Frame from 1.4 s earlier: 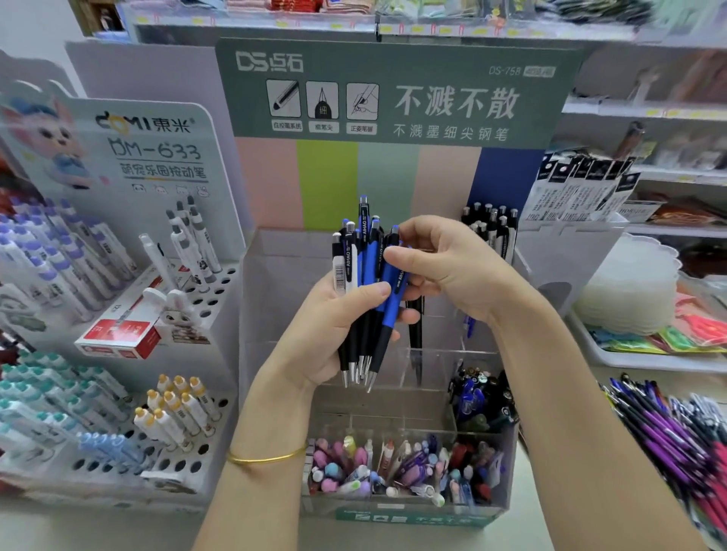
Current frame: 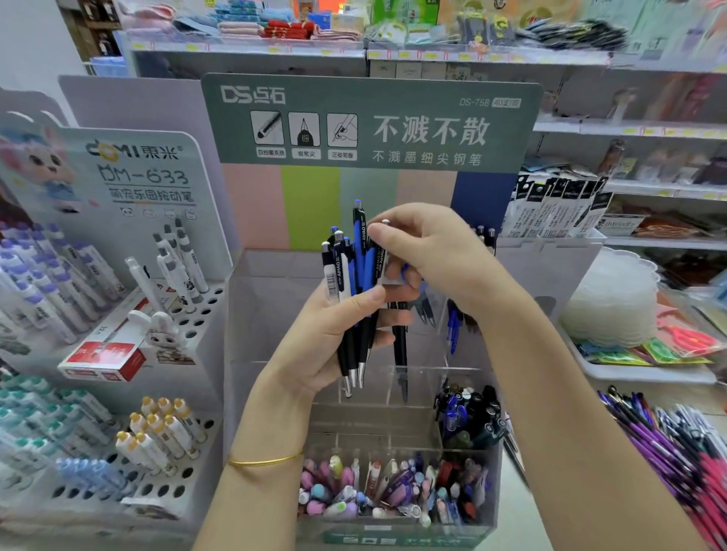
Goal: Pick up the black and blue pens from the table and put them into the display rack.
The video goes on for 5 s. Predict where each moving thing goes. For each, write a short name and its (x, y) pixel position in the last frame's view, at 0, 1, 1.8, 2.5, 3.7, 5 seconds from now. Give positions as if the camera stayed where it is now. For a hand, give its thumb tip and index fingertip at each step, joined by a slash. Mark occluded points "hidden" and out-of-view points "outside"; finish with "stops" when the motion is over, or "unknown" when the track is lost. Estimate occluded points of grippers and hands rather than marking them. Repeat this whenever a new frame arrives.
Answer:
bunch of white-and-black click pens: (336, 298) (395, 291) (512, 230) (486, 256) hidden hidden
bunch of blue-and-black click pens: (361, 282) (360, 244) (386, 261) (403, 275) (404, 280) (405, 258)
left hand: (390, 286)/(399, 267) (385, 292)/(374, 276) (408, 248)/(404, 261) (425, 275)/(425, 271) (439, 303)/(403, 277) (367, 257)/(374, 235)
right hand: (371, 227)/(366, 232) (343, 259)/(379, 244) (507, 168)/(531, 174) (472, 214)/(495, 210) (378, 264)/(401, 238) (383, 241)/(408, 219)

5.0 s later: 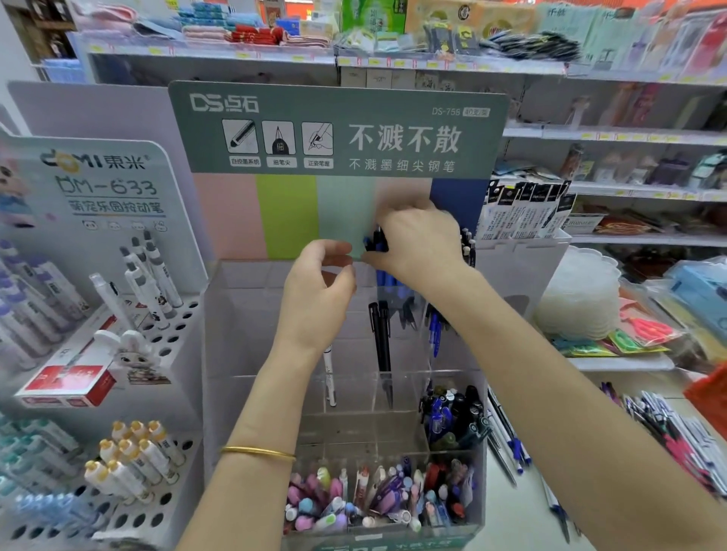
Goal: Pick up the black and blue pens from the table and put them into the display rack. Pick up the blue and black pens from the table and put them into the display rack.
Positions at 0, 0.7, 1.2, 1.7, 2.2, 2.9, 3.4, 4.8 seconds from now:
bunch of black pens: hidden hidden hidden hidden hidden hidden (515, 340) (573, 307)
bunch of clear blue-grip pens: (508, 391) (508, 391) (508, 391) (517, 382) (529, 381) (511, 386) (531, 371) (562, 327)
bunch of white gel pens with blue clips: (497, 410) (497, 410) (497, 410) (499, 396) (510, 391) (493, 377) (505, 357) (529, 293)
left hand: (346, 264)/(353, 242) (410, 294)/(424, 278) (519, 433)/(491, 429) (527, 389)/(475, 368) (528, 406)/(496, 382) (509, 397)/(497, 380) (536, 365)/(522, 349) (611, 360)/(556, 322)
right hand: (362, 248)/(385, 225) (506, 244)/(485, 213) (597, 411)/(580, 398) (585, 414)/(572, 402) (585, 410)/(574, 398) (586, 409)/(571, 397) (575, 404)/(561, 393) (594, 358)/(551, 345)

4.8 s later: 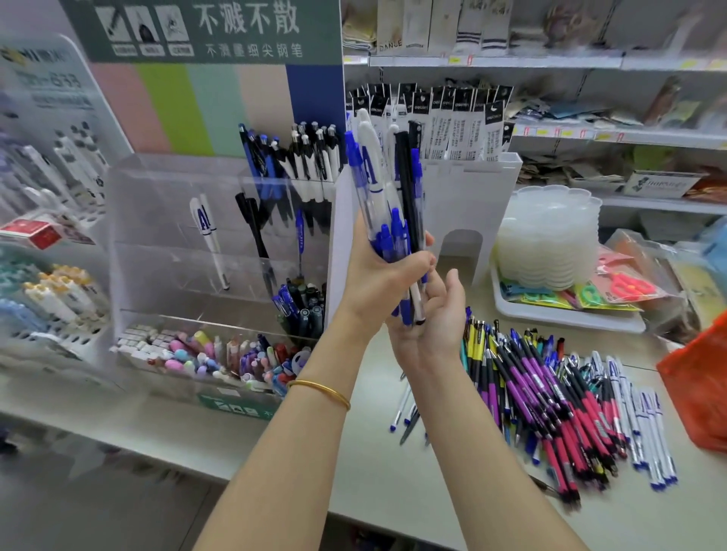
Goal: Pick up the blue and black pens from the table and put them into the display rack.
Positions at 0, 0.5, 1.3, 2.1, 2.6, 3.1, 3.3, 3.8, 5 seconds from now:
bunch of black pens: hidden hidden hidden hidden hidden hidden hidden (185, 235) (174, 246)
bunch of black pens: (407, 204) (426, 236) (442, 241) (455, 264) (444, 251) (378, 239) (309, 239) (168, 241) (145, 256)
bunch of clear blue-grip pens: (383, 222) (402, 236) (418, 252) (437, 273) (434, 271) (375, 255) (301, 249) (148, 244) (129, 262)
bunch of white gel pens with blue clips: (381, 193) (410, 218) (430, 240) (435, 265) (425, 262) (359, 260) (282, 246) (133, 241) (116, 251)
left hand: (424, 258)/(405, 226) (432, 285)/(421, 243) (456, 290)/(443, 254) (468, 299)/(443, 255) (470, 301)/(446, 263) (407, 274)/(403, 250) (338, 273)/(344, 261) (179, 279)/(197, 257) (150, 286)/(183, 260)
right hand: (447, 270)/(406, 252) (419, 158)/(470, 117) (411, 207)/(405, 181) (486, 293)/(443, 284) (458, 285)/(443, 273) (413, 273)/(400, 260) (390, 231)/(378, 214) (172, 219)/(173, 193) (179, 226)/(175, 211)

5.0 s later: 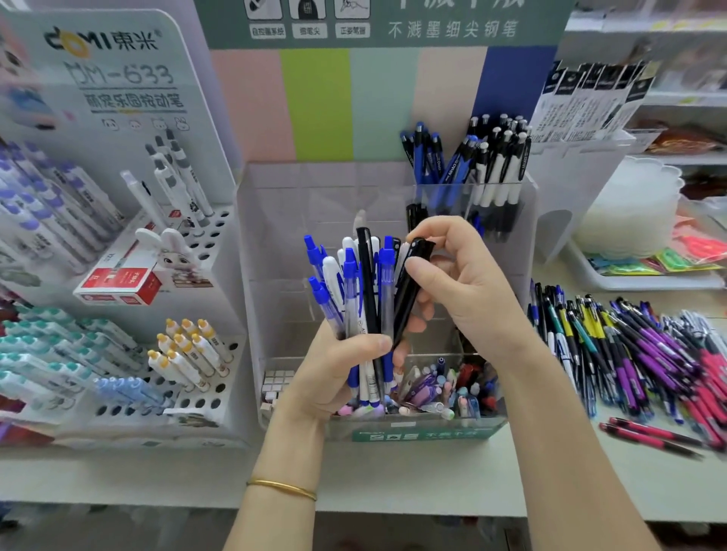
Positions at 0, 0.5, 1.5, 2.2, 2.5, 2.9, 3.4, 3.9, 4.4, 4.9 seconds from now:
bunch of black pens: (409, 284) (427, 288) (445, 241) hidden hidden hidden (421, 227) stops
bunch of black pens: (369, 301) (381, 282) (374, 288) (384, 294) (393, 286) (404, 274) (431, 251) (452, 290) (474, 230) (485, 191)
bunch of clear blue-grip pens: (356, 312) (371, 294) (360, 296) (367, 299) (366, 297) (372, 291) (385, 298) (362, 295) stops
bunch of white gel pens with blue clips: (341, 301) (360, 282) (348, 288) (354, 290) (361, 284) (364, 286) (374, 290) (369, 291) (359, 293) (366, 287)
left hand: (397, 338)/(420, 299) (406, 315)/(406, 283) (400, 319)/(416, 297) (410, 335)/(421, 306) (416, 333)/(417, 308) (411, 327)/(415, 307) (415, 330)/(418, 320) (395, 318)/(421, 298) (386, 322)/(406, 292) (393, 317)/(401, 303)
right hand: (407, 259)/(409, 242) (412, 262)/(422, 247) (432, 211)/(443, 196) (412, 212)/(392, 219) (383, 238)/(386, 228) (415, 225)/(404, 213) (439, 192)/(439, 213) (415, 227)/(417, 239) (484, 172)/(487, 170) (489, 155)/(497, 143)

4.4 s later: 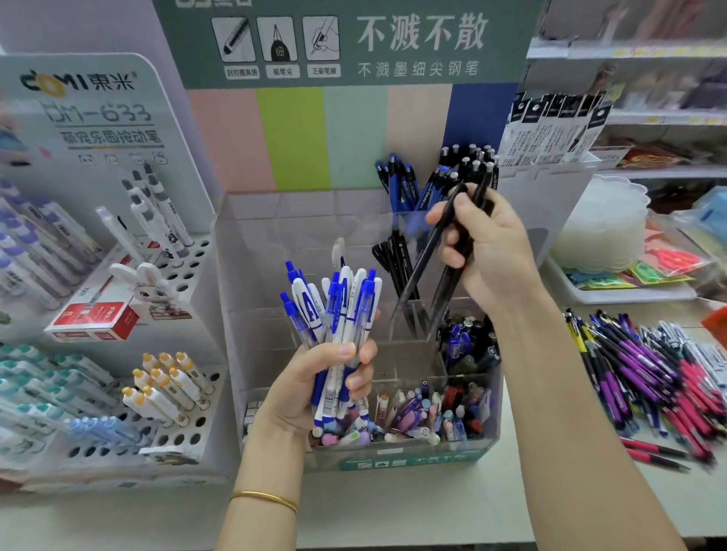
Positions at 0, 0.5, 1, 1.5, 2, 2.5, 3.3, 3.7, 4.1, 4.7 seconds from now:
bunch of black pens: (449, 256) (455, 219) (403, 258) (393, 253) stops
bunch of clear blue-grip pens: (335, 324) (338, 323) (334, 327) (337, 325) (357, 317) (396, 331) (433, 307) (438, 305) (438, 297) (518, 268)
bunch of white gel pens with blue clips: (338, 320) (345, 315) (342, 323) (341, 321) (334, 322) (355, 315) (382, 300) (390, 300) stops
left hand: (365, 349)/(386, 317) (372, 345)/(380, 329) (367, 349)/(377, 331) (368, 346)/(373, 323) (376, 341)/(370, 318) (385, 324)/(392, 329) (418, 324)/(409, 295) (438, 337)/(425, 297) (449, 332)/(431, 294) (416, 295)/(421, 290)
right hand: (456, 200)/(458, 198) (458, 184)/(464, 175) (395, 257)/(412, 252) (370, 269)/(370, 255) (333, 301)/(331, 264) (390, 282)/(397, 275) (391, 276)/(408, 278) (401, 265)/(412, 256) (386, 262)/(400, 236) (516, 203)/(520, 213)

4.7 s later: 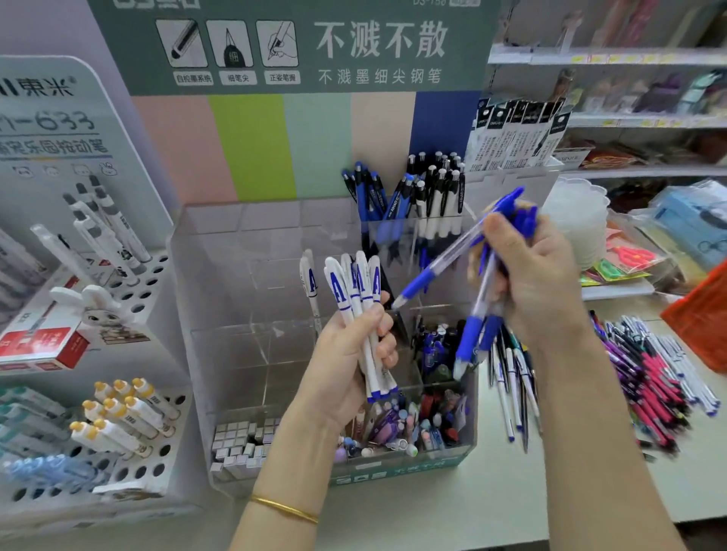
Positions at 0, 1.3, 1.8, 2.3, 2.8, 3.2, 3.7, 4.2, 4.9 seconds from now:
bunch of clear blue-grip pens: (486, 278) (496, 224) (427, 265) (441, 272) stops
bunch of white gel pens with blue clips: (361, 318) (372, 313) (372, 318) (376, 317) (327, 255) (359, 242) (342, 244) (320, 284) (330, 305)
left hand: (387, 307)/(392, 302) (397, 307)/(399, 292) (407, 322)/(397, 306) (393, 352)/(403, 332) (360, 294)/(332, 258) (289, 289)/(282, 255) (295, 299)/(294, 271) (280, 300)/(283, 271) (306, 316)/(296, 294)
right hand: (482, 213)/(486, 223) (482, 181)/(498, 184) (436, 237)/(436, 228) (337, 319)/(356, 249) (310, 226)/(323, 209) (359, 192)/(383, 180) (327, 207)/(347, 188) (308, 262)/(324, 251) (337, 302)/(380, 251)

